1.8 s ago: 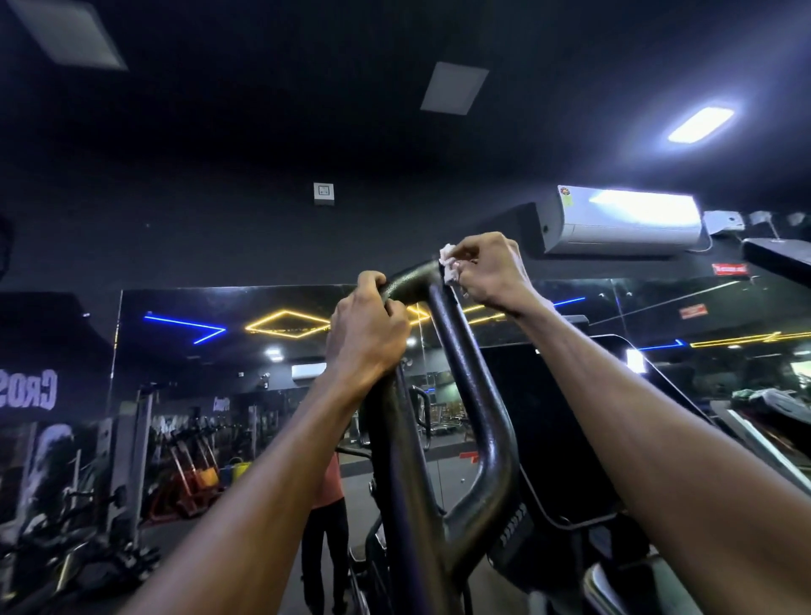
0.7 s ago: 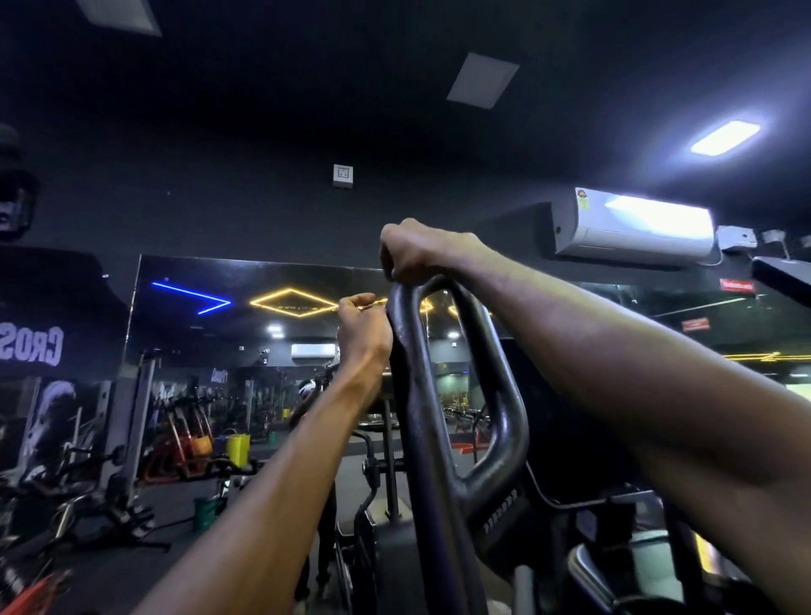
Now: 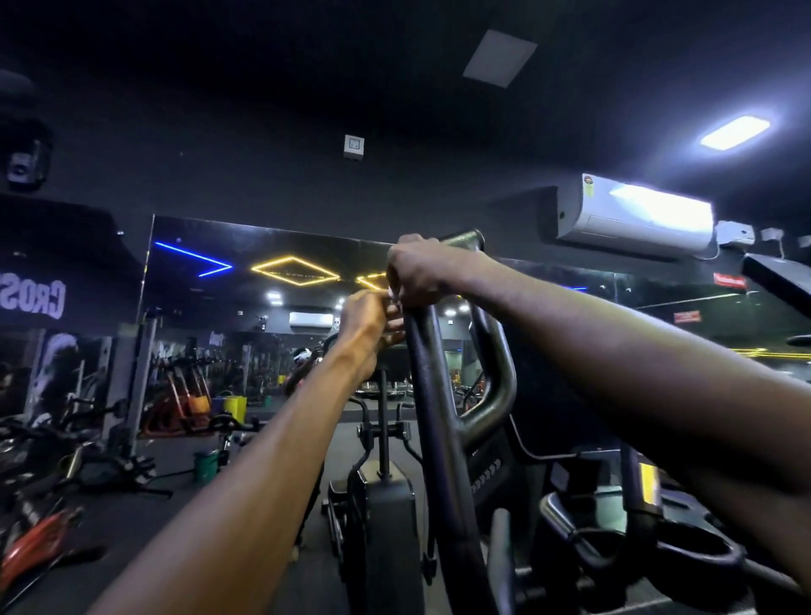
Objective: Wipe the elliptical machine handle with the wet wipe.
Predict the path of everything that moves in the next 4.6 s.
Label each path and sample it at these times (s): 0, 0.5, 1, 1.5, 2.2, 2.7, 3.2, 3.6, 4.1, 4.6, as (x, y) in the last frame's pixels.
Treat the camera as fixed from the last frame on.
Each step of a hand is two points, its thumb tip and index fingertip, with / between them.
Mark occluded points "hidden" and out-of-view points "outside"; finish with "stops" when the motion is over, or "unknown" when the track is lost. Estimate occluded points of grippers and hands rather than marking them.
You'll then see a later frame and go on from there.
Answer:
white wet wipe: (390, 301) (393, 359) (413, 418) (416, 499) (447, 507) (459, 560) (490, 600) outside (499, 590) (491, 579)
left hand: (383, 301)/(404, 296) (386, 359)/(407, 367) (403, 410)/(409, 444) (415, 463)/(433, 478) (418, 484)/(436, 493) (417, 498)/(437, 509) (425, 502)/(448, 521) (425, 498)/(471, 529) (448, 520)/(475, 544) (462, 522)/(474, 545)
right hand: (402, 292)/(399, 289) (415, 369)/(415, 363) (419, 417)/(414, 406) (429, 514)/(419, 503) (466, 540)/(451, 493) (507, 600)/(486, 575) outside/(491, 574) outside/(494, 590) outside/(493, 577) (511, 607)/(485, 563)

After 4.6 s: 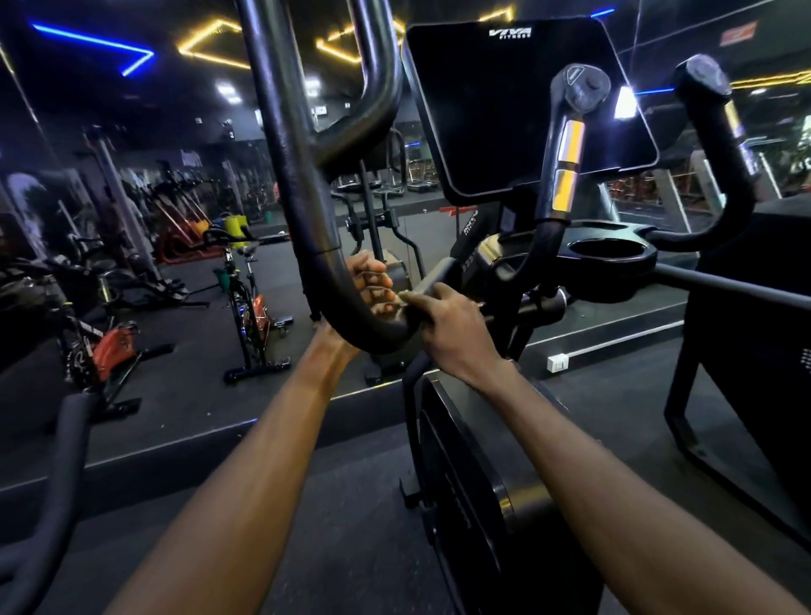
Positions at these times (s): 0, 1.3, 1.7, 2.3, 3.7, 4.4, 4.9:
white wet wipe: (403, 299) (430, 269) (439, 260) hidden (358, 314) (265, 235) (292, 210)
left hand: (372, 257)/(377, 272) (423, 262)/(431, 273) (422, 258)/(434, 272) (420, 262)/(429, 274) (316, 307)/(328, 309) (239, 229)/(264, 236) (295, 224)/(300, 205)
right hand: (418, 315)/(400, 289) (440, 290)/(432, 264) (437, 279)/(434, 262) (449, 283)/(442, 284) (360, 295)/(350, 280) (308, 257)/(294, 258) (318, 162)/(302, 148)

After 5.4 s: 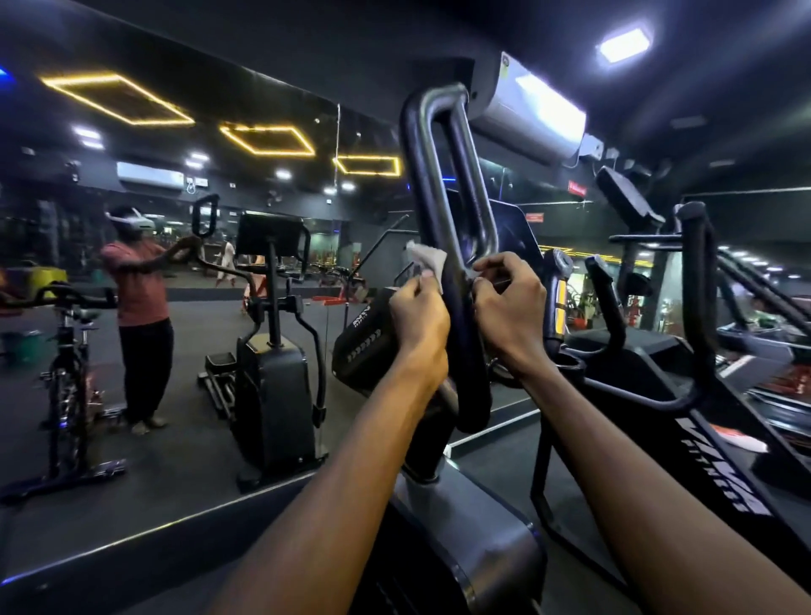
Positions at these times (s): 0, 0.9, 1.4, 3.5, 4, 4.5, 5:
white wet wipe: (426, 260) (415, 213) (407, 186) hidden hidden (433, 91) (434, 124)
left hand: (425, 273)/(449, 284) (418, 218)/(443, 233) (424, 181)/(445, 204) unknown
right hand: (483, 282)/(473, 268) (457, 232)/(455, 229) (454, 194)/(449, 195) (435, 101)/(435, 116) (435, 100)/(440, 113) (442, 93)/(434, 112) (446, 96)/(438, 118)

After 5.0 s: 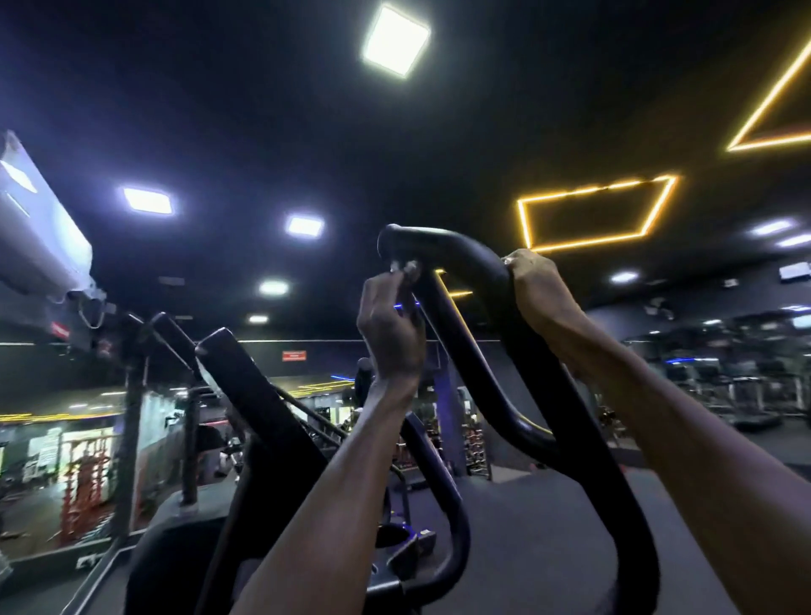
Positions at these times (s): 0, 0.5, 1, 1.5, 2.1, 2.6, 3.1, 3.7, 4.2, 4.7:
white wet wipe: (403, 268) (419, 292) (426, 296) (458, 342) (516, 427) (497, 392) (481, 362) (536, 426) (534, 422) (445, 281)
left hand: (409, 281)/(408, 276) (413, 300)/(412, 290) (425, 308)/(429, 293) (452, 351)/(455, 330) (503, 427)/(513, 412) unknown
right hand: (511, 262)/(499, 279) (514, 264)/(499, 289) (515, 268)/(510, 290) (518, 265)/(504, 287) (531, 277)/(512, 302) (534, 282)/(512, 305) (531, 286)/(514, 318) (540, 310)/(524, 338) (532, 309)/(515, 346) (538, 311)/(521, 349)

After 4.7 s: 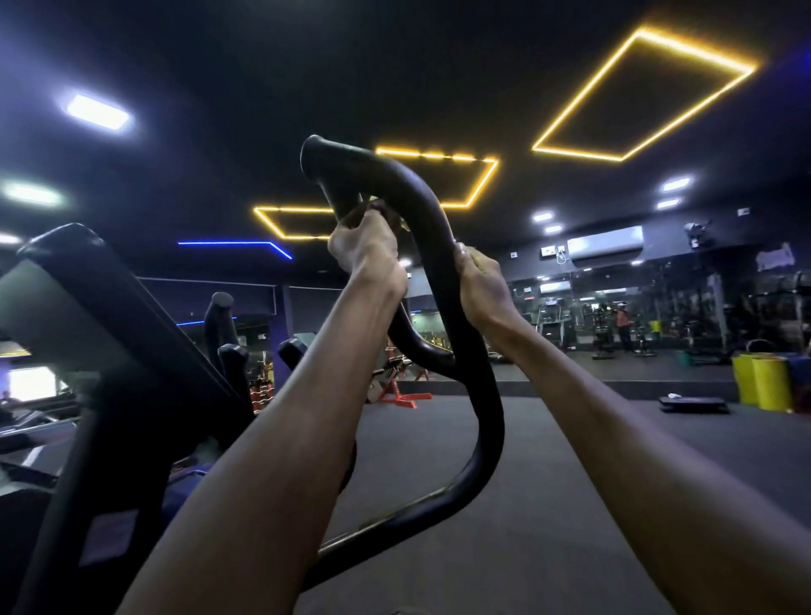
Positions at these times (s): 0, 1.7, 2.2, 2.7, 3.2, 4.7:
white wet wipe: (376, 205) (410, 232) (428, 295) (445, 340) (468, 411) (371, 520)
left hand: (388, 212)/(385, 208) (394, 311)/(388, 291) (401, 332)/(391, 307) (416, 362)/(396, 341) (433, 391)/(427, 377) (345, 513)/(365, 515)
right hand: (457, 244)/(443, 274) (409, 235)/(408, 235) (434, 297)/(432, 295) (454, 354)/(450, 339) (483, 421)/(471, 406) (368, 554)/(359, 542)

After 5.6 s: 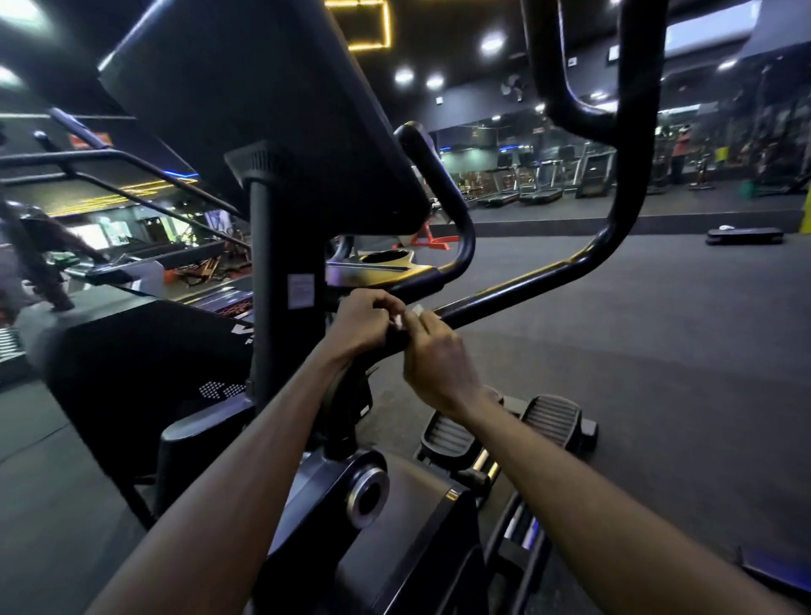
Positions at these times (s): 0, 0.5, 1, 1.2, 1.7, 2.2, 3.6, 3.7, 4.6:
white wet wipe: (413, 313) (353, 341) (333, 381) (351, 367) (400, 328) (538, 333) (685, 257) (679, 255) (627, 228)
left hand: (377, 319)/(402, 314) (343, 320)/(356, 327) (288, 344)/(314, 362) (278, 361)/(304, 380) (351, 368)/(364, 363) (525, 331)/(524, 329) (675, 250)/(673, 255) (672, 249)/(671, 255) (618, 219)/(617, 222)
right hand: (413, 331)/(406, 323) (353, 374)/(343, 356) (338, 434)/(331, 414) (327, 413)/(324, 406) (408, 337)/(401, 333) (551, 329)/(534, 327) (680, 255)/(682, 252) (672, 252)/(670, 249) (631, 222)/(629, 223)

